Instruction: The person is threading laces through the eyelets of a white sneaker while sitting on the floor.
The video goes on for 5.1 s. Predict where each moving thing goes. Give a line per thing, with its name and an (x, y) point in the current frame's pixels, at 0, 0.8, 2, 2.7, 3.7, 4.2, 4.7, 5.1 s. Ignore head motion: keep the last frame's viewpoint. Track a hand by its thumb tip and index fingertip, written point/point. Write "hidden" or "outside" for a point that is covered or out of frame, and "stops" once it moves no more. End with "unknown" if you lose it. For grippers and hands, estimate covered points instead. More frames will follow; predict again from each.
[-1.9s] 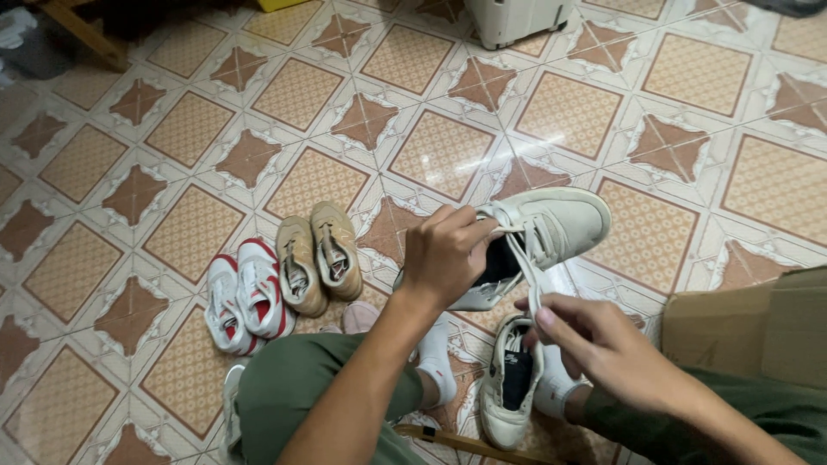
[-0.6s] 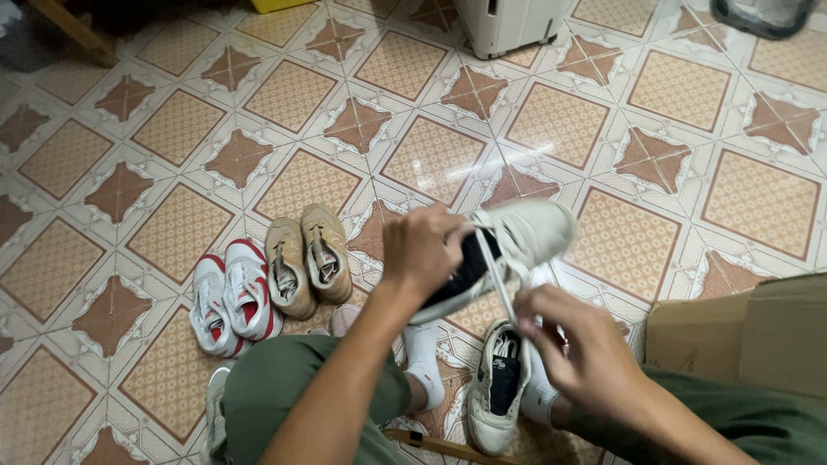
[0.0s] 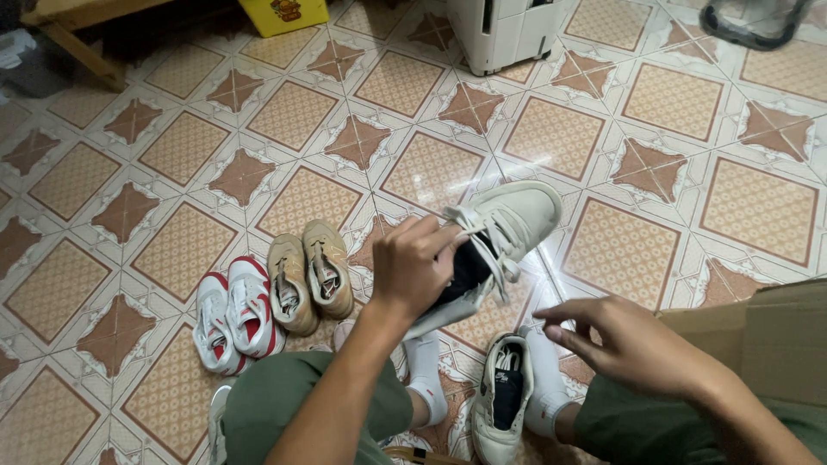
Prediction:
white sneaker: (481, 253) (511, 293) (464, 232) (514, 299) hidden hidden (541, 249) (549, 284)
white shoelace: (494, 245) (519, 277) (494, 289) (524, 319) hidden hidden hidden (559, 343)
left hand: (448, 235)/(458, 233) (501, 278)/(505, 284) (434, 214)/(440, 209) (495, 280)/(500, 279) unknown
right hand: (554, 333)/(542, 325) (522, 292)/(515, 304) (528, 415)/(515, 398) (534, 355)/(525, 348) unknown

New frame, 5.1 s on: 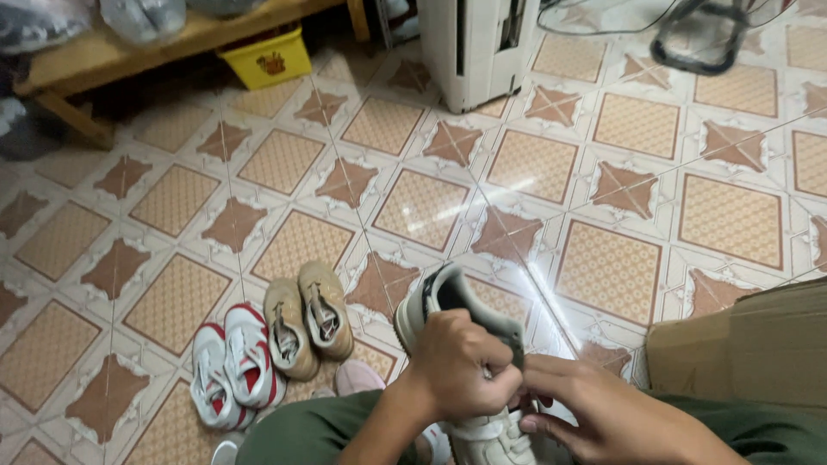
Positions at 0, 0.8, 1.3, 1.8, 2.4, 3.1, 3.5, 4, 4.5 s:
white sneaker: (468, 362) (497, 419) (486, 418) (499, 435) (482, 434) (492, 444) (505, 441) (489, 441) (506, 445)
white shoelace: (498, 420) (529, 405) outside (518, 458) (512, 413) outside (551, 374) (509, 452) (532, 453)
left hand: (512, 367)/(485, 383) (482, 431)/(459, 458) (504, 431)/(488, 449) (484, 439)/(461, 455) (479, 419)/(464, 441) (495, 448)/(477, 462) (489, 446)/(466, 462) (491, 431)/(473, 446) (496, 452)/outside
right hand: (531, 424)/(517, 409) (553, 377)/(545, 380) outside/(528, 463) (536, 437)/(534, 434) (527, 382)/(518, 377) (535, 460)/(531, 449) (603, 296)/(600, 301) (527, 425)/(524, 411) (549, 427)/(539, 425)

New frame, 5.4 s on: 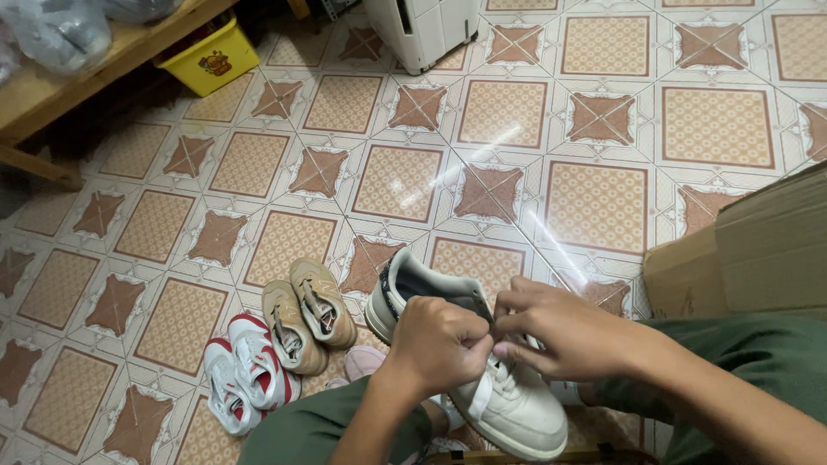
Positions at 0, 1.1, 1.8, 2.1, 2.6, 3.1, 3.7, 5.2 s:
white sneaker: (468, 351) (478, 328) (460, 339) (456, 334) (460, 328) (468, 344) (526, 287) (481, 289)
white shoelace: (491, 372) (506, 334) (559, 284) (527, 258) (493, 323) (517, 289) (503, 276) (480, 271)
left hand: (479, 339)/(465, 351) (472, 342)/(454, 358) (460, 322)/(444, 345) (456, 312)/(442, 337) (469, 304)/(462, 331) (494, 321)/(498, 336) (493, 314)/(481, 325) (467, 284)/(467, 280)
right hand: (505, 352)/(510, 347) (544, 304)/(520, 299) (591, 218)/(594, 226) (602, 202)/(602, 197) (499, 312)/(513, 312) (517, 335)/(527, 329) (525, 301)/(521, 289) (494, 301)/(502, 291)

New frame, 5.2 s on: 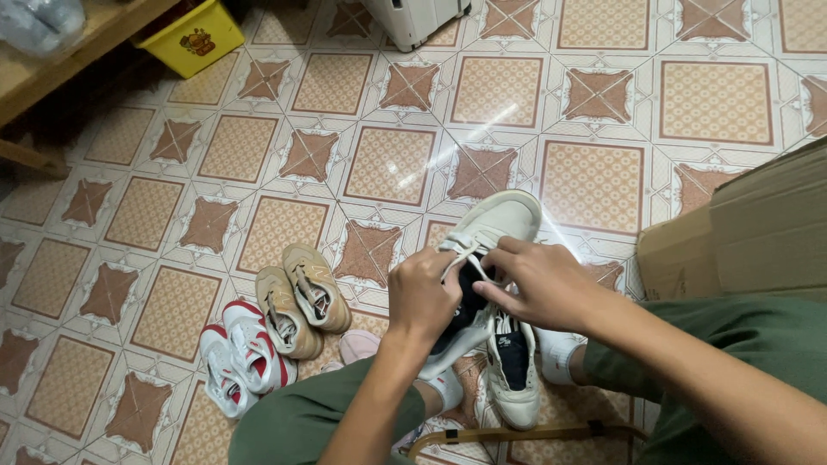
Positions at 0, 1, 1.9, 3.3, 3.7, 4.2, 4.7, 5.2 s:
white sneaker: (472, 271) (476, 287) (458, 265) (470, 286) (467, 286) (432, 263) (400, 268) (459, 289)
white shoelace: (470, 253) (467, 261) (463, 279) (464, 266) (460, 264) (439, 282) (417, 243) (455, 267)
left hand: (457, 267)/(458, 263) (460, 277)/(461, 270) (422, 256)/(423, 248) (454, 279)/(455, 277) (448, 277)/(450, 276) (401, 253)/(406, 247) (377, 254)/(376, 248) (440, 280)/(442, 281)
right hand: (484, 283)/(493, 274) (480, 274)/(479, 279) (492, 313)/(510, 329) (480, 283)/(475, 282) (470, 278)/(469, 283) (482, 335)/(501, 346) (523, 304)/(513, 283) (477, 291)/(480, 285)

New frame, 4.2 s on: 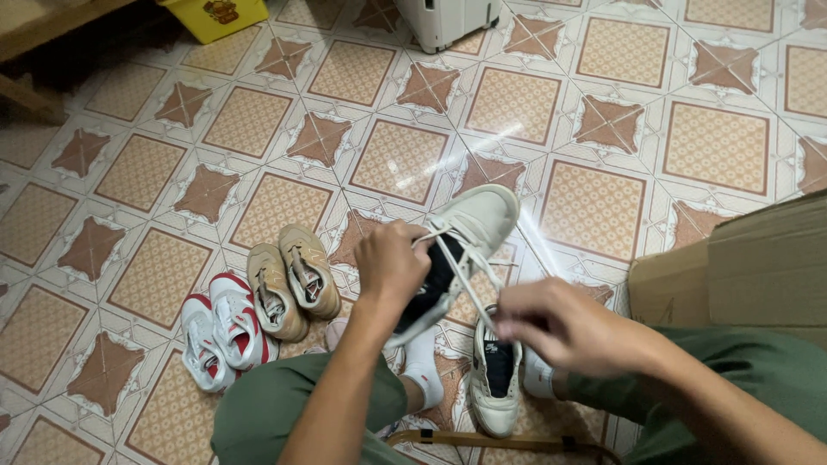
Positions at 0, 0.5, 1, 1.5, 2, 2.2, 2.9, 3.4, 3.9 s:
white sneaker: (450, 258) (420, 257) (473, 287) (470, 299) (479, 288) (482, 281) (386, 225) (449, 263) (467, 278)
white shoelace: (465, 274) (441, 236) (477, 264) (477, 270) (476, 267) (476, 263) (405, 250) (448, 248) (471, 260)
left hand: (421, 243)/(426, 239) (400, 239)/(400, 234) (456, 276)/(457, 277) (466, 282)/(464, 286) (462, 275)/(463, 277) (461, 272)/(463, 270) (359, 214)/(364, 208) (431, 250)/(430, 247) (452, 266)/(454, 265)
right hand: (501, 331)/(518, 345) (540, 309)/(531, 289) (496, 290)/(497, 286) (487, 292)/(485, 292) (491, 275)/(488, 284) (492, 273)/(491, 283) (527, 382)/(514, 392) (492, 305)/(492, 287) (492, 291)/(493, 280)

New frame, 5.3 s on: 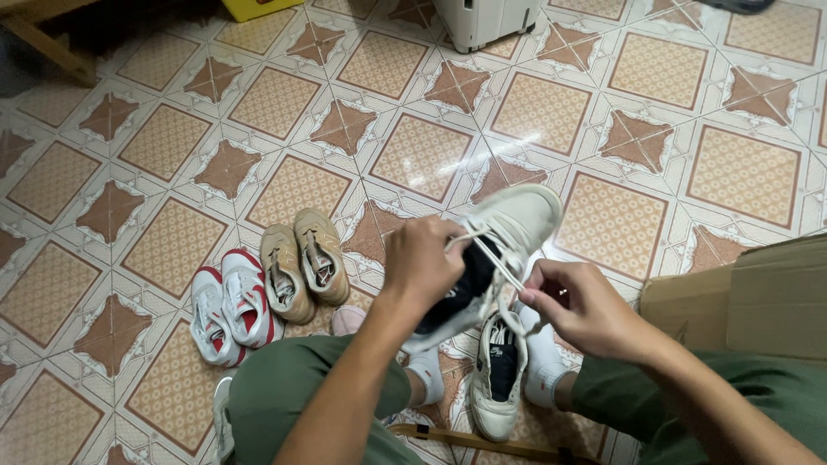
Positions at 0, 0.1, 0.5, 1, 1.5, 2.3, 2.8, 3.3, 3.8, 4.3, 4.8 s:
white sneaker: (481, 261) (467, 254) (463, 258) (500, 293) (493, 289) (406, 208) (444, 240) (450, 246) (454, 249) stops
white shoelace: (496, 261) (490, 264) (496, 276) (502, 266) (497, 261) (465, 293) (506, 251) (490, 265) (484, 267) stops
left hand: (458, 245)/(461, 241) (446, 238)/(449, 232) (448, 241)/(449, 238) (495, 278)/(494, 274) (485, 269)/(485, 266) (388, 189)/(383, 185) (430, 213)/(427, 212) (442, 221)/(437, 219) (441, 224)/(443, 216) stops
right hand: (525, 299)/(531, 306) (532, 310)/(539, 322) (538, 319)/(545, 318) (517, 286)/(519, 278) (513, 281)/(514, 287) (496, 445)/(497, 448) (535, 332)/(533, 335) (515, 324)/(511, 299) (511, 336)/(504, 293) (507, 335)/(506, 288) (503, 337)/(505, 294)

